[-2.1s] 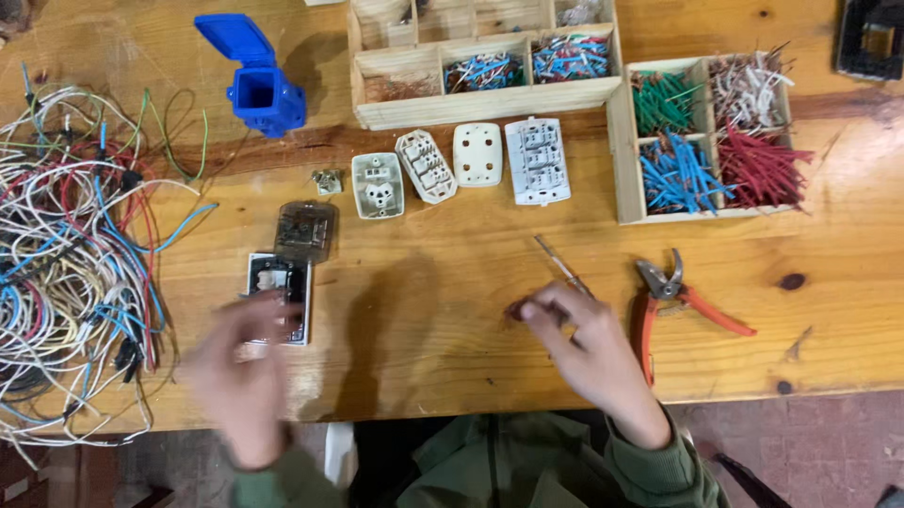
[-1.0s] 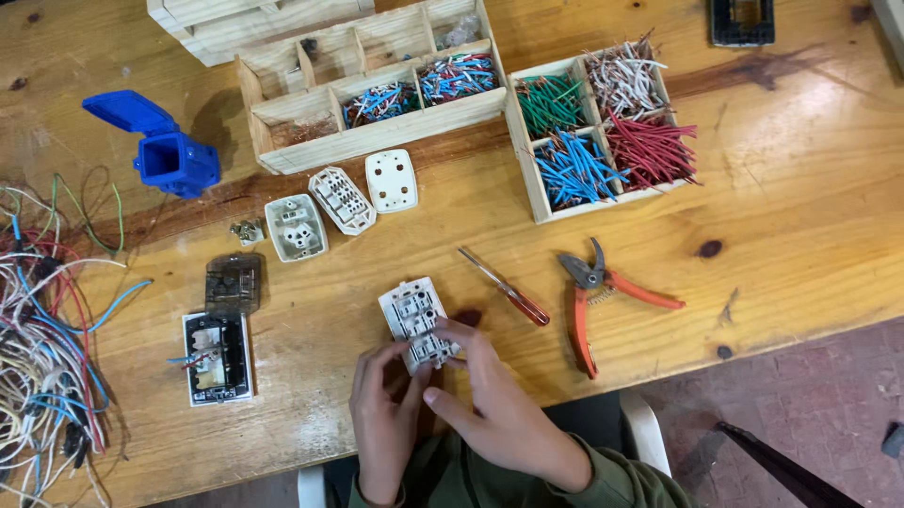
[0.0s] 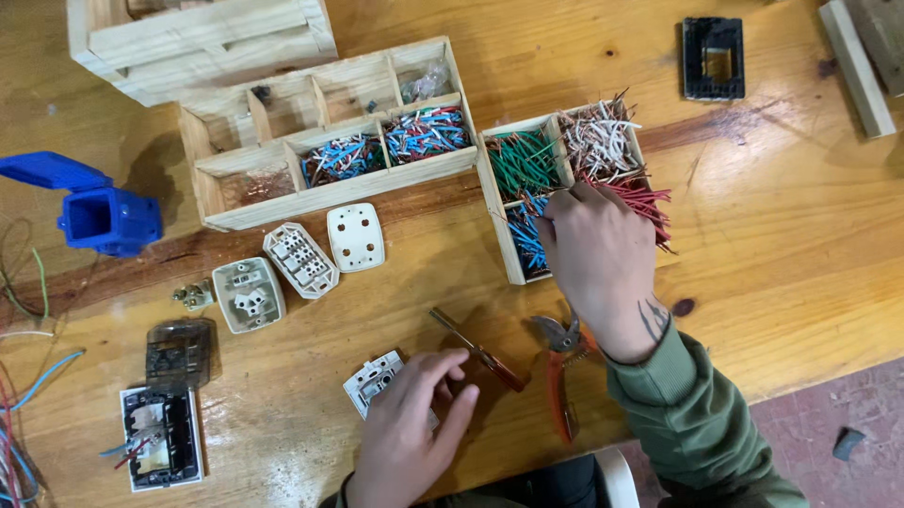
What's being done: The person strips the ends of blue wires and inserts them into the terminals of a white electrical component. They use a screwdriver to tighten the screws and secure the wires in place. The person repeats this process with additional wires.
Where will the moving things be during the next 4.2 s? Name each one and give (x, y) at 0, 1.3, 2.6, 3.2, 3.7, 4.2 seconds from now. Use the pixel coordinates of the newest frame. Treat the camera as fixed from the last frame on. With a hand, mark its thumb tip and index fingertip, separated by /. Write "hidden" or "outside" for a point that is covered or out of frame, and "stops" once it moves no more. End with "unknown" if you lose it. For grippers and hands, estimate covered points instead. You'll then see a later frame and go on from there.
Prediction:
white triple switch module: (379, 385) (379, 385) (379, 385) (378, 397) (362, 395) (360, 396)
short blue wire: hidden outside (445, 423) (436, 427) (409, 434) (400, 435)
left hand: (472, 390)/(466, 354) outside (398, 477)/(365, 431) (398, 444)/(352, 403) (379, 437)/(331, 404) (384, 435)/(336, 402)
right hand: (550, 216)/(566, 233) outside (438, 434)/(438, 438) (434, 434)/(433, 433) (404, 433)/(406, 433) (389, 433)/(390, 433)

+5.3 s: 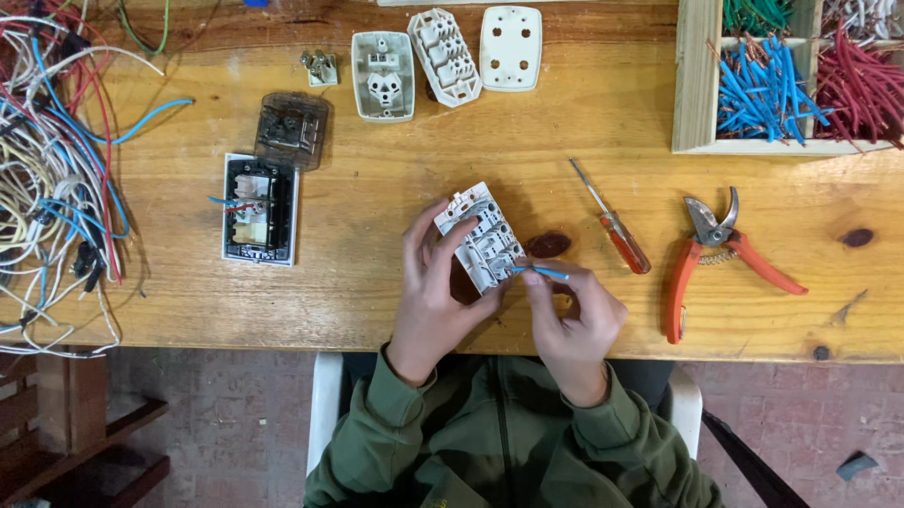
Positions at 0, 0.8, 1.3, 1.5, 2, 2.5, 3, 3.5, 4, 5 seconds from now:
short blue wire: (538, 270) (535, 277) (535, 275) (535, 274) (543, 278) (591, 294) (570, 312) (566, 309) (572, 301) (480, 323)
left hand: (509, 278)/(476, 224) (507, 281)/(476, 228) (507, 280)/(475, 229) (505, 279)/(474, 228) (506, 279)/(472, 226) (528, 322)/(519, 278) (524, 319)/(522, 310) (517, 316)/(515, 315) (526, 331)/(515, 324) (506, 325)/(499, 317)
right hand: (534, 271)/(541, 276) (524, 274)/(529, 277) (525, 273)/(531, 271) (520, 272)/(519, 268) (517, 269)/(520, 271) (562, 290)/(563, 295) (547, 317)/(546, 285) (532, 305)/(543, 297) (540, 306)/(552, 292) (527, 322)/(513, 322)

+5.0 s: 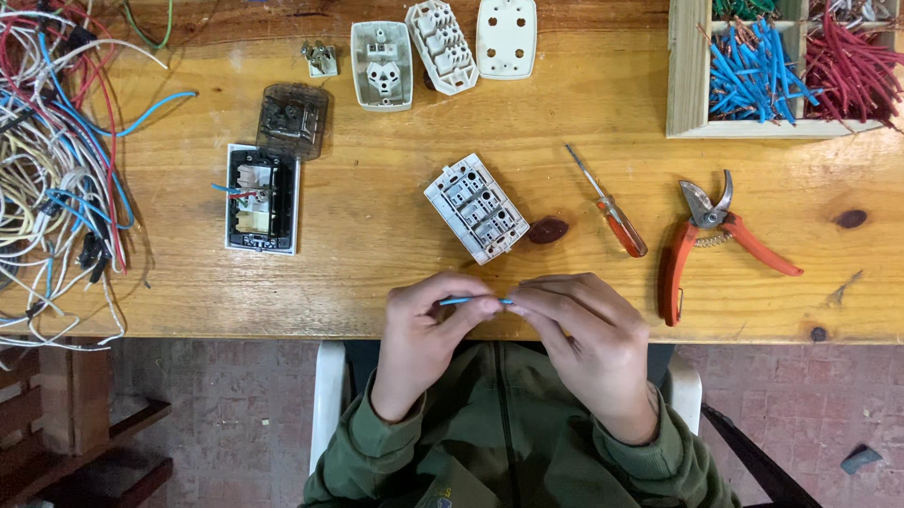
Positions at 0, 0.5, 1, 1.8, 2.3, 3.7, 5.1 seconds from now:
short blue wire: (475, 299) (491, 297) (482, 300) (495, 302) (491, 307) (509, 305) (509, 314)
left hand: (501, 302)/(494, 295) (502, 301)/(495, 295) (504, 303)/(494, 289) (501, 307)/(499, 300) (508, 311)/(505, 301) (507, 309)/(503, 299) (511, 295)/(513, 293)
right hand: (520, 296)/(506, 296) (527, 292)/(514, 294) (524, 296)/(516, 298) (513, 304)/(520, 289) (520, 307)/(578, 297) (525, 306)/(574, 300) (514, 303)/(508, 325)

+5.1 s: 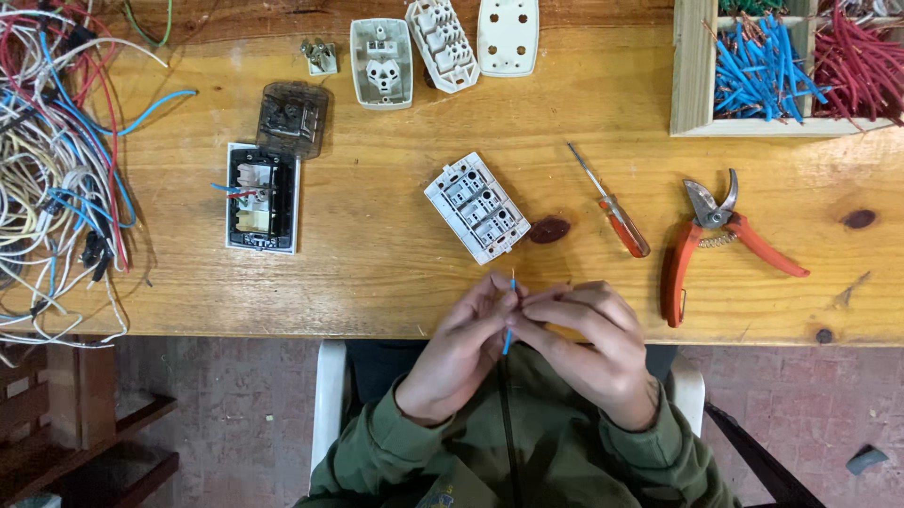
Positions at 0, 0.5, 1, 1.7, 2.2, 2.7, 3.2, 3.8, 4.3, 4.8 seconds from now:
white triple switch module: (477, 207) (483, 203) (476, 222) (476, 225) (474, 225) (473, 228) (470, 229) (475, 225) (481, 226) (493, 224)
short blue wire: (510, 316) (540, 244) (549, 242) (536, 244) (536, 243) (533, 242) (533, 237) (505, 228) (489, 205) (490, 200)
red-handled screwdriver: (609, 200) (609, 200) (609, 200) (609, 200) (609, 200) (609, 200) (609, 200) (595, 220) (584, 237) (546, 276)
left hand: (512, 297)/(514, 295) (490, 250)/(462, 173) (502, 253)/(471, 188) (492, 256)/(466, 216) (491, 258)/(467, 218) (488, 259)/(466, 221) (490, 260)/(466, 219) (496, 249)/(457, 213) (505, 239)/(476, 196) (505, 233)/(480, 192)
right hand: (515, 306)/(508, 328) (543, 248)/(539, 242) (552, 243)/(560, 239) (535, 242)/(541, 246) (535, 245)/(543, 247) (529, 241)/(537, 243) (520, 236)/(530, 232) (507, 243)/(527, 220) (594, 260)/(600, 251) (548, 284)/(563, 280)

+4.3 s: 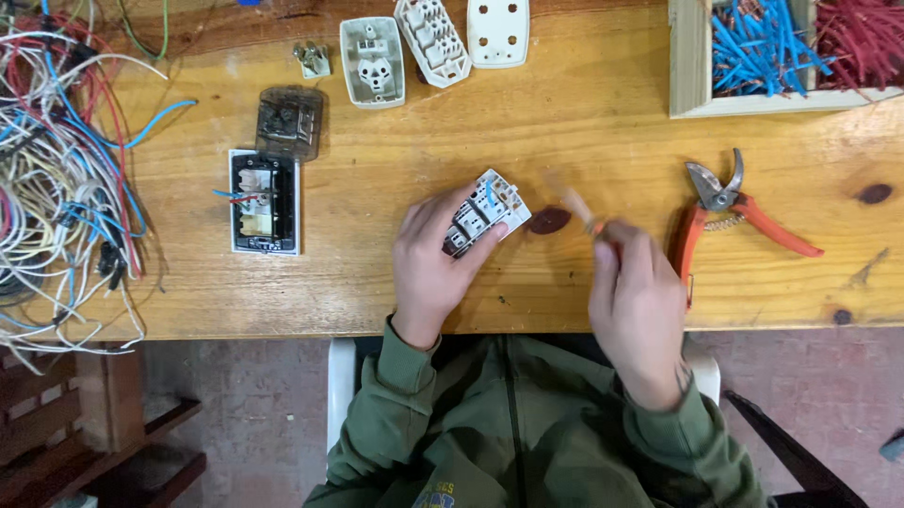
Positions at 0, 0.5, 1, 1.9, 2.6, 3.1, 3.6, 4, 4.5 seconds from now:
short blue wire: (490, 192) (490, 187) (491, 187) (486, 178) (482, 172) (476, 164) (466, 160) (466, 160) (479, 169)
red-handled screwdriver: (589, 220) (553, 262) (544, 251) (567, 255) (562, 243) (560, 240) (563, 242) (552, 237) (556, 240)
right hand: (600, 243)/(606, 234) (553, 269)/(569, 264) (557, 274)/(534, 255) (571, 278)/(579, 252) (575, 227)/(544, 216) (587, 273)/(569, 246) (599, 273)/(584, 265) (555, 272)/(594, 245) (590, 271)/(567, 242)

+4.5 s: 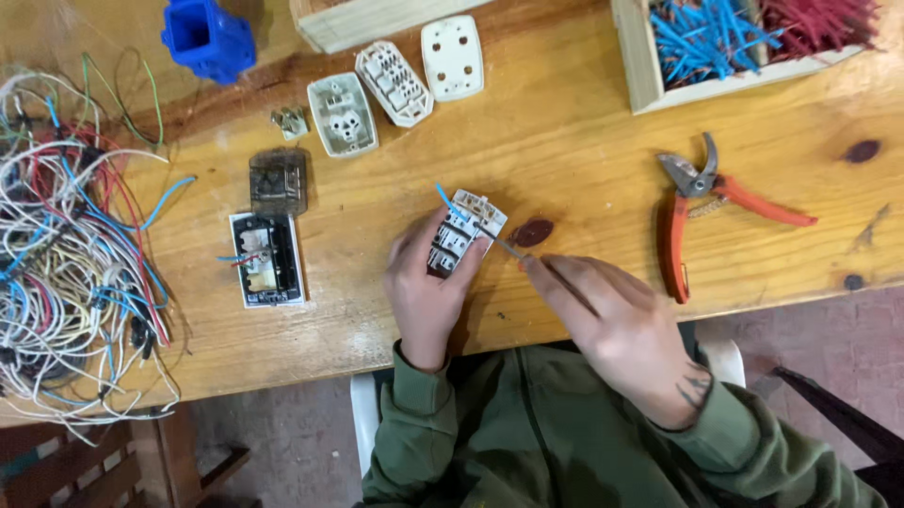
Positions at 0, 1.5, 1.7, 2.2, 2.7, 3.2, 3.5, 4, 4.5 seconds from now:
red-handled screwdriver: (527, 260) (513, 251) (509, 250) (532, 259) (514, 245) (529, 257) (517, 246) (538, 253) (509, 236)
right hand: (563, 285)/(534, 261) (526, 280)/(506, 252) (547, 278)/(501, 242) (541, 252)/(528, 225) (517, 265)/(500, 231) (523, 268)/(503, 233) (550, 267)/(509, 231) (522, 236)/(492, 229) (551, 255)/(507, 231)

